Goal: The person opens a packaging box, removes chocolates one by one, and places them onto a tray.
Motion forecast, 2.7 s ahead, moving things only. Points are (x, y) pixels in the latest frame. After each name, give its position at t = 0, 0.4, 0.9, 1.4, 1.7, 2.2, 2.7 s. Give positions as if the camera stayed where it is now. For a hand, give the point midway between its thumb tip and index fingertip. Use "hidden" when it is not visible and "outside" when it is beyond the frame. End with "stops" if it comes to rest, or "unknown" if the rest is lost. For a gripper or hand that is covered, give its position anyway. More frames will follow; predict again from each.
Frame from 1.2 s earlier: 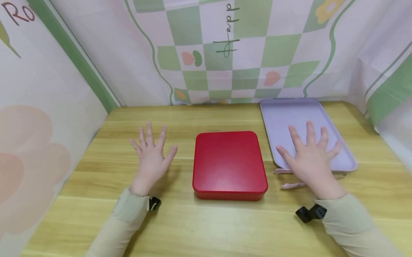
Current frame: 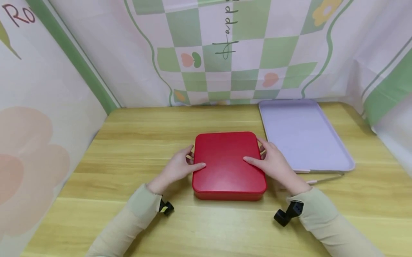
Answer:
right hand: (258, 147) (259, 147) (258, 146) (261, 143) (264, 144) stops

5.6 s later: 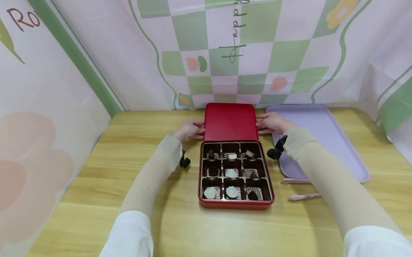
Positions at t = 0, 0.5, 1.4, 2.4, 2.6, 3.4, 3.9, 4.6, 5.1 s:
pink tongs: (311, 188) (311, 188) (311, 188) (311, 188) (311, 188) (311, 188) (311, 188) (311, 188) (320, 189)
left hand: (214, 127) (213, 129) (211, 119) (210, 143) (207, 146) (208, 154) (211, 159) stops
right hand: (264, 120) (263, 122) (276, 113) (279, 148) (283, 154) (307, 170) (322, 184) (334, 192) (339, 194)

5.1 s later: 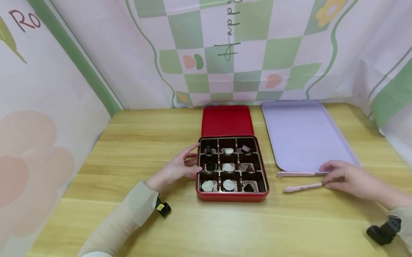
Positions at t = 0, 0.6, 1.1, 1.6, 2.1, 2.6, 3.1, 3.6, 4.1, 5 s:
pink tongs: (313, 180) (313, 180) (307, 179) (305, 168) (298, 154) (280, 141) (268, 139) (260, 142) (260, 144) (263, 143)
right hand: (333, 186) (335, 186) (329, 189) (317, 170) (307, 155) (289, 142) (276, 140) (267, 143) (268, 144) (276, 141)

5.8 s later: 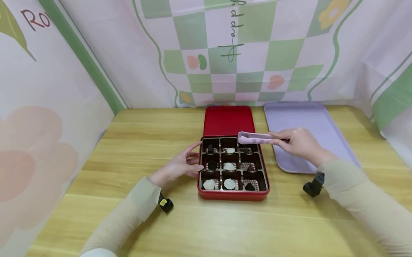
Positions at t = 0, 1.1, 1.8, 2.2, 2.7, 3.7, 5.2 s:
pink tongs: (265, 138) (299, 125) (299, 124) (299, 127) (300, 123) (291, 127) (268, 150)
square brown chocolate: (242, 136) (276, 122) (281, 125) (278, 127) stops
right hand: (278, 139) (314, 126) (314, 124) (311, 126) (313, 124) (303, 128) (278, 151)

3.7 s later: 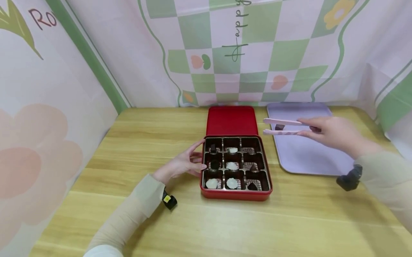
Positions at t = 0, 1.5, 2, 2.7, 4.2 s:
pink tongs: (295, 128) (271, 151) (265, 152) (266, 150) (274, 146)
round dark chocolate: (254, 168) (254, 168) (254, 168) (250, 163) (249, 152)
right hand: (307, 129) (282, 151) (273, 151) (275, 150) (286, 146)

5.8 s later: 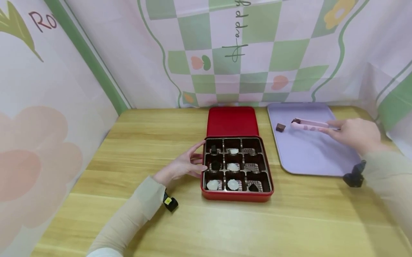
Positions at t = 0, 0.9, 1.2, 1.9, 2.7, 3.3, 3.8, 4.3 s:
pink tongs: (318, 126) (318, 127) (319, 125) (309, 128) (287, 149) (277, 163) (277, 166) (277, 168)
right hand: (332, 126) (333, 128) (333, 126) (324, 129) (297, 150) (286, 163) (287, 165) (286, 168)

